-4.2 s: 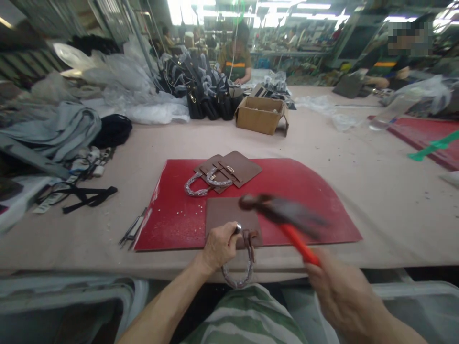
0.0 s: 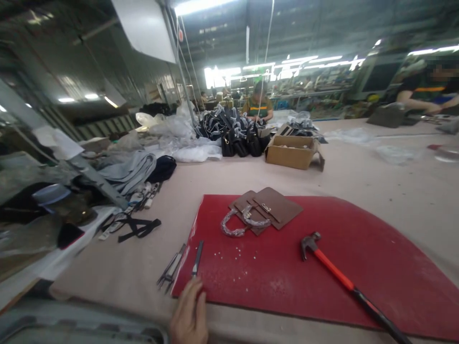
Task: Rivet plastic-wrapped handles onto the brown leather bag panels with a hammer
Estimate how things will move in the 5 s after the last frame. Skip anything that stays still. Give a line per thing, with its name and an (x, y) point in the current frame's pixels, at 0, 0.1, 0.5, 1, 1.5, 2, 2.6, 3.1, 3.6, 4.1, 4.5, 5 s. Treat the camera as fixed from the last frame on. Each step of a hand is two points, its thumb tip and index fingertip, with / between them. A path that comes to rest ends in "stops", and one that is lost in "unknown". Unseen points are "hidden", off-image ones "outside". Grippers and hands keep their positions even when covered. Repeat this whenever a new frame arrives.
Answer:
brown leather bag panel with metal clasp and wrapped handle: (275, 207) (275, 207) (280, 208) (281, 241) (273, 270) (272, 269) stops
claw hammer with orange and black handle: (344, 281) (344, 281) (344, 281) (372, 290) (361, 285) stops
steel punch with pronged crosspiece: (171, 270) (171, 270) (171, 270) (171, 270) (171, 270) (171, 270) (171, 270) (173, 261) (174, 259) (167, 263) (184, 274) (212, 278)
left hand: (208, 285)/(211, 271) (225, 265)/(229, 252) (249, 228)/(256, 227) (296, 300)/(291, 300) outside outside (189, 262)/(187, 265) (168, 260)/(163, 261) (173, 266)/(169, 266) (171, 266)/(170, 263) (192, 276)/(188, 272) (221, 282)/(221, 276)

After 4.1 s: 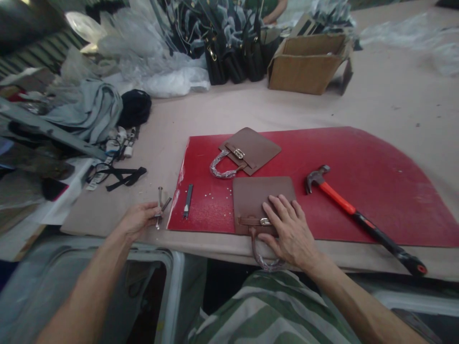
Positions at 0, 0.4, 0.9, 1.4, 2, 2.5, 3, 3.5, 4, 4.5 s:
steel punch with pronged crosspiece: (159, 206) (175, 214) (203, 212) (206, 211) (227, 222) (230, 220) (232, 218) (237, 211) (244, 216) (251, 222)
left hand: (164, 209)/(163, 206) (181, 217)/(178, 213) (212, 219)/(212, 214) (221, 223)/(221, 217) (236, 230)/(239, 222) (236, 228)/(240, 223) (237, 226)/(241, 222) (240, 223)/(243, 218) (242, 221)/(245, 219) (244, 221)/(248, 218)

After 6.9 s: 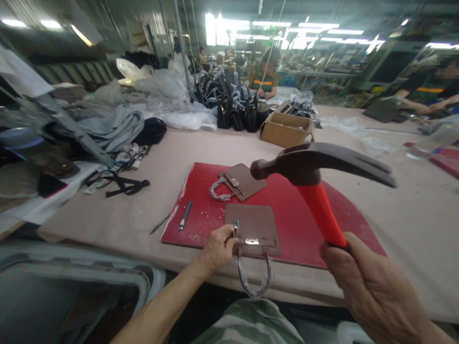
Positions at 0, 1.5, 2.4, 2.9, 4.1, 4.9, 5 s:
steel punch with pronged crosspiece: (236, 228) (232, 233) (215, 224) (256, 236) (254, 231) stops
left hand: (233, 239)/(240, 238) (234, 239)/(238, 234) (231, 231)/(228, 226) (266, 242)/(268, 238) (264, 239)/(265, 235) stops

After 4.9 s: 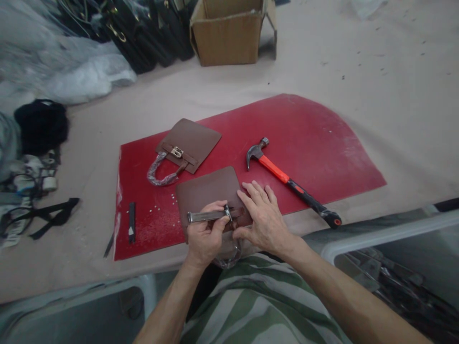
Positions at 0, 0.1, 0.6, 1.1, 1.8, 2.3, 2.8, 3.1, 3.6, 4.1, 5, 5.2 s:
brown leather bag panel with metal clasp and wrapped handle: (209, 201) (209, 201) (209, 201) (206, 209) (203, 212) (201, 222) (199, 220) (199, 220) (196, 222) (197, 230) stops
steel punch with pronged crosspiece: (209, 216) (206, 213) (203, 210) (189, 213) (185, 213) (180, 216) (182, 224) (185, 223) (188, 219) (194, 222) (188, 224) (193, 224)
left hand: (224, 215)/(224, 210) (222, 213)/(223, 208) (219, 212)/(220, 208) (206, 216)/(208, 210) (202, 219)/(204, 213) (195, 220)/(198, 216) (201, 230)/(202, 224) (204, 230)/(205, 225) (205, 229)/(206, 223) (210, 232)/(212, 226) (205, 234)/(207, 227) (207, 236)/(209, 229)
right hand: (234, 231)/(237, 193) (233, 232)/(238, 193) (247, 239)/(252, 219) (239, 231)/(245, 220) (221, 234)/(219, 226) (221, 242)/(217, 237) (221, 239)/(220, 237) (220, 239)/(219, 236) (220, 254)/(217, 240) (224, 257)/(225, 249) (223, 261)/(221, 252) (222, 259)/(221, 250)

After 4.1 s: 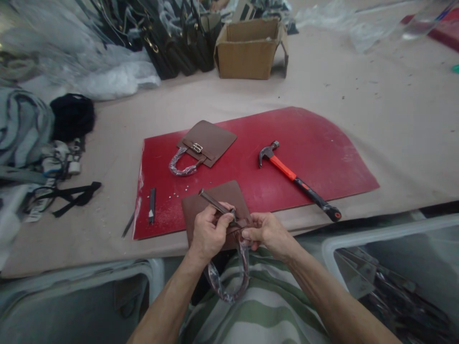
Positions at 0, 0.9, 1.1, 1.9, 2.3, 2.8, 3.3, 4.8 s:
brown leather bag panel with metal clasp and wrapped handle: (216, 214) (215, 214) (215, 214) (214, 215) (213, 214) (216, 196) (217, 196) (214, 199)
claw hammer with orange and black handle: (296, 179) (296, 179) (296, 179) (296, 179) (296, 179) (296, 179) (296, 179) (324, 212)
steel punch with pronged crosspiece: (217, 204) (214, 204) (217, 205) (209, 203) (210, 205) (232, 187) (233, 196) (243, 191)
left hand: (230, 213)/(232, 209) (228, 213)/(229, 208) (229, 216)/(231, 210) (224, 212)/(225, 208) (224, 215)/(226, 209) (236, 195)/(239, 191) (238, 201)/(241, 196) (242, 203)/(246, 202)
right hand: (242, 235)/(241, 230) (243, 236)/(239, 231) (242, 235)/(238, 230) (241, 236)/(244, 198) (240, 236)/(241, 199) (244, 212)/(247, 188) (256, 214)/(248, 204) (322, 211)/(334, 227)

